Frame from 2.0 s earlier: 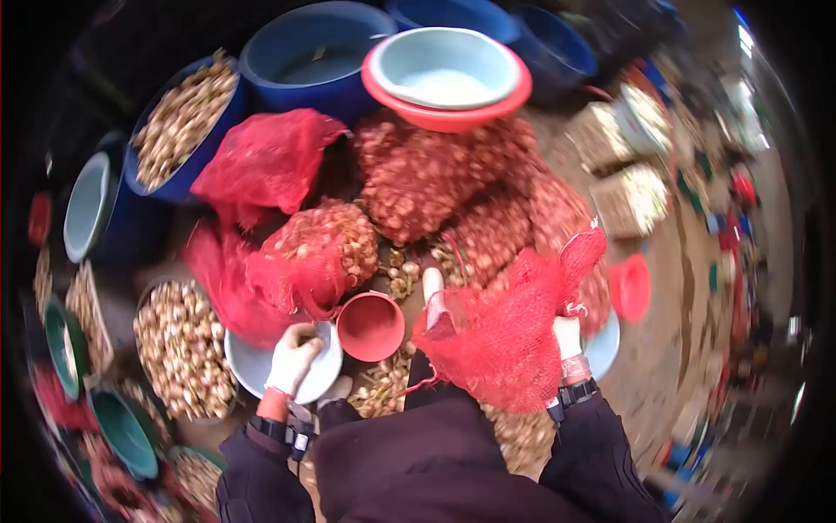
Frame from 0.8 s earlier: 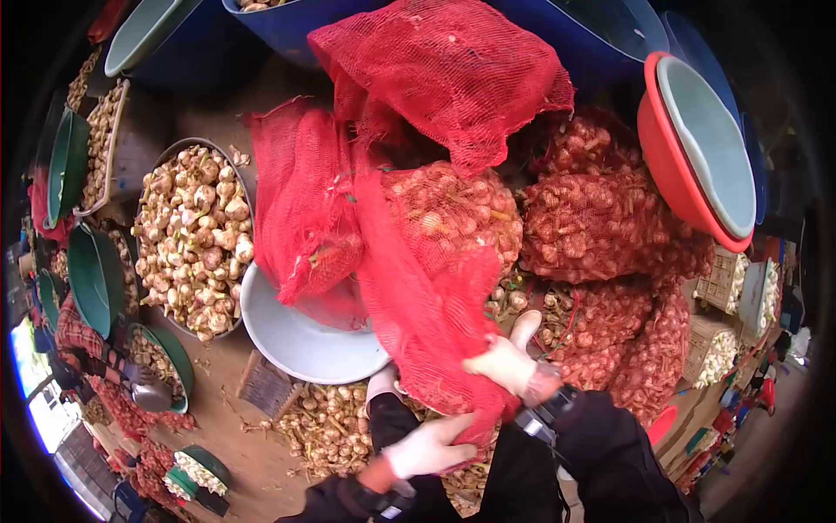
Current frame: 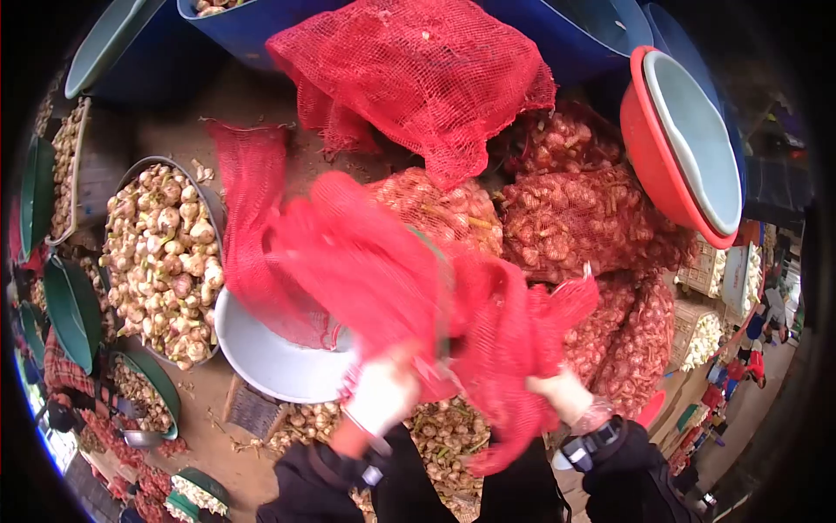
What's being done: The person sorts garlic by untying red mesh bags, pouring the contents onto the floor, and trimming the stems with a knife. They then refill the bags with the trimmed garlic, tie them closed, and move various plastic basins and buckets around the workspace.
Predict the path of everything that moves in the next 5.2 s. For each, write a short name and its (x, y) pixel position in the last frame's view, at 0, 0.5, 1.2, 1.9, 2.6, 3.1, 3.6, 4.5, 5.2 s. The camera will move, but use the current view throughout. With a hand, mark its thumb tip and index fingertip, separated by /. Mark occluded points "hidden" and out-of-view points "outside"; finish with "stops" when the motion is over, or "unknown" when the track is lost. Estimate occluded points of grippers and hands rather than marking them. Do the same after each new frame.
bunch of empty red mesh bags: (516, 353) (596, 340) (500, 314) (542, 462) (333, 446) (426, 497) (459, 396) (629, 327) (500, 346)
empty red mesh bag: (359, 268) (449, 317) hidden hidden hidden hidden hidden hidden hidden
empty red mesh bag: (255, 229) (253, 234) (271, 328) hidden hidden hidden hidden hidden hidden
empty red mesh bag: (415, 78) (415, 78) (415, 78) (415, 78) (415, 78) (415, 78) (415, 78) (477, 95) (390, 221)
left hand: (416, 373)/(420, 354) (316, 323)/(273, 304) (430, 405)/(441, 371) outside/(514, 444) (320, 464)/(281, 408) (342, 506)/(255, 450) (512, 450)/(524, 402) (579, 262)/(579, 239) (512, 474)/(515, 463)
right hand: (527, 385)/(522, 372) (646, 383)/(642, 381) (512, 397)/(507, 362) (639, 427)/(624, 389) (504, 488)/(476, 467) (498, 480)/(481, 461) (531, 409)/(523, 383) (678, 335)/(675, 314) (522, 307)/(531, 282)

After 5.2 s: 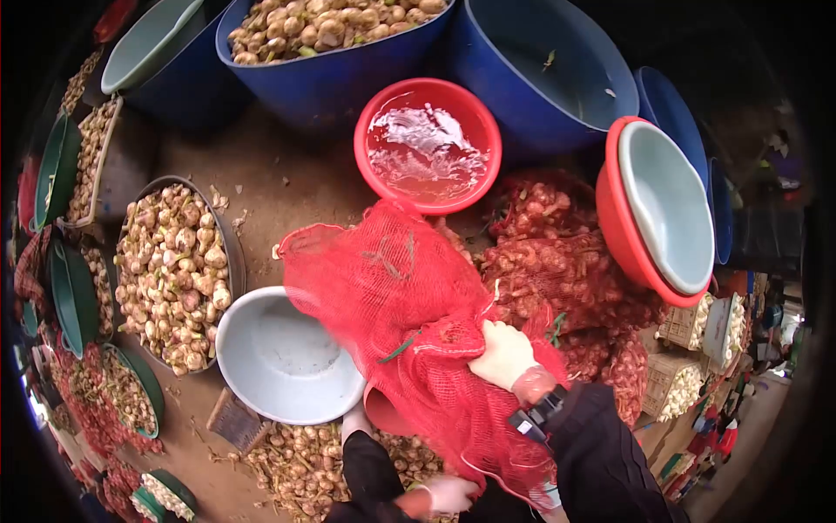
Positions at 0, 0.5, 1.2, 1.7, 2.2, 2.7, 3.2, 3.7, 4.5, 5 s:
bunch of empty red mesh bags: (457, 386) (404, 343) (479, 424) outside (558, 522) (587, 501) outside (589, 522) (528, 504) outside
left hand: (465, 498)/(470, 490) (310, 268)/(307, 266) (514, 511)/(533, 486) outside/(343, 481) outside outside/(500, 519) (575, 486)/(569, 474) outside/(590, 517) outside unknown
right hand: (478, 355)/(488, 336) (459, 366)/(469, 345) (570, 436)/(544, 425) (569, 518)/(574, 491) (624, 521)/(637, 488) (658, 493)/(670, 463) outside/(683, 511) (639, 502)/(641, 474) (572, 442)/(579, 430) (568, 485)/(551, 473)

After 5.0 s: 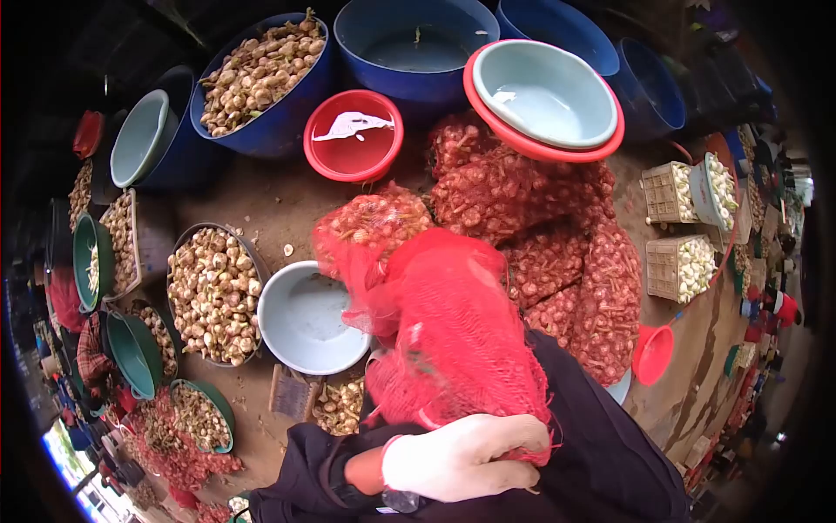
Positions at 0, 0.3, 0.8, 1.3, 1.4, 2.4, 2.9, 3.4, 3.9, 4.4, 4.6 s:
bunch of empty red mesh bags: (457, 346) (433, 359) (424, 341) (415, 332) (426, 337) (448, 324) (267, 292) (237, 195) (280, 215) stops
partly filled red mesh bag of garlic: (370, 229) (370, 229) (370, 229) (370, 229) (370, 229) (370, 229) (370, 229) (370, 229) (379, 236) (389, 229) (395, 229)
left hand: (529, 479)/(540, 457) (444, 388)/(440, 359) (535, 430)/(534, 422) (318, 287)/(319, 259) (342, 293)/(342, 270) (418, 348)/(363, 301) (209, 289)/(206, 277) (229, 232)/(216, 231) (356, 281)/(354, 278) (370, 286)/(376, 279) (373, 257)/(390, 263)
right hand: (463, 294)/(457, 295) (475, 326)/(453, 329) (492, 342)/(475, 314) (491, 326)/(459, 322) (498, 330)/(467, 324) (400, 306)/(392, 287) (430, 389)/(412, 374) (444, 292)/(444, 289) (438, 316)/(444, 317) (370, 278)/(368, 281) (399, 264)/(395, 267)

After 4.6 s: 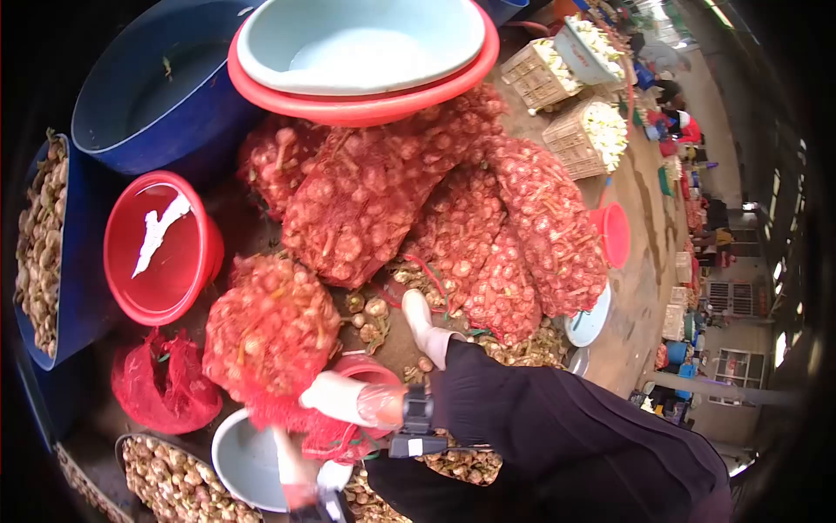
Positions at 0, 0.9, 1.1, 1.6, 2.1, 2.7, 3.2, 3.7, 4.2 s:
partly filled red mesh bag of garlic: (272, 329) (450, 275) (545, 262) (718, 210) (672, 169) (679, 112) (635, 61) (646, 39) (607, 9)
left hand: (273, 414)/(298, 396) (381, 404)/(395, 383) (476, 415)/(446, 399) (723, 238)/(697, 239) (712, 223)/(695, 229) (654, 152)/(649, 174) (638, 118)/(637, 124) (689, 62)/(683, 63) (608, 41)/(604, 36)
right hand: (309, 408)/(307, 412) (436, 440)/(438, 438) (509, 451)/(505, 449) (717, 304)/(711, 303) (708, 233)/(697, 225) (683, 172)/(671, 165) (643, 123)/(639, 129) (697, 66)/(693, 66) (609, 51)/(605, 52)

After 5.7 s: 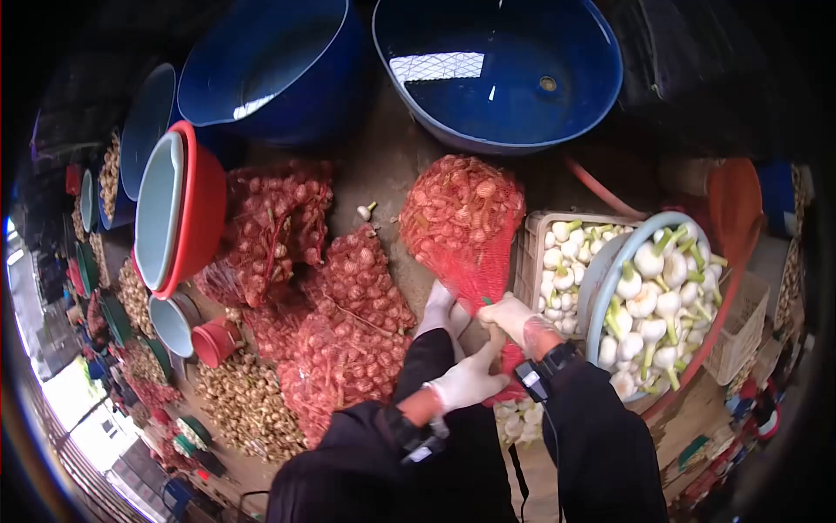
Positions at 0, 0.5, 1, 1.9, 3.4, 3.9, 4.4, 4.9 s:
partly filled red mesh bag of garlic: (461, 220) (442, 209) (435, 216) (447, 215) stops
left hand: (504, 374)/(503, 347) (450, 237)/(466, 238) (471, 257)/(453, 247) (438, 277)/(454, 268) (451, 281)/(450, 272) (450, 283)/(444, 271) (462, 272)/(454, 264) (449, 277)/(445, 261)
right hand: (483, 314)/(486, 322) (460, 360)/(462, 360) (504, 214)/(504, 215) (441, 301)/(447, 289) (447, 266)/(459, 266) (451, 273)/(458, 262) (469, 263)/(467, 255) (468, 268)/(472, 258)

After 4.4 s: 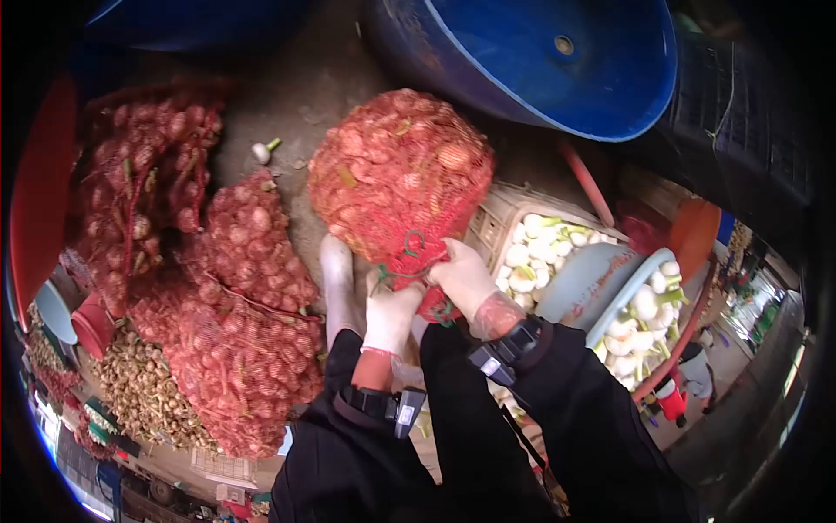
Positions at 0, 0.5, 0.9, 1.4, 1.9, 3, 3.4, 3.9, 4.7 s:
partly filled red mesh bag of garlic: (401, 177) (401, 174) (400, 171) (400, 168) (395, 165) (300, 227) (155, 291) stops
left hand: (419, 282)/(404, 263) (401, 288)/(394, 263) (409, 290)/(400, 265) (403, 280)/(403, 247) (397, 273)/(388, 233) (262, 382)/(254, 362) (162, 418)/(160, 399) unknown
right hand: (434, 271)/(427, 254) (431, 278)/(432, 258) (443, 275)/(426, 242) (428, 277)/(411, 245) (439, 250)/(440, 221) (388, 321)/(416, 287) unknown

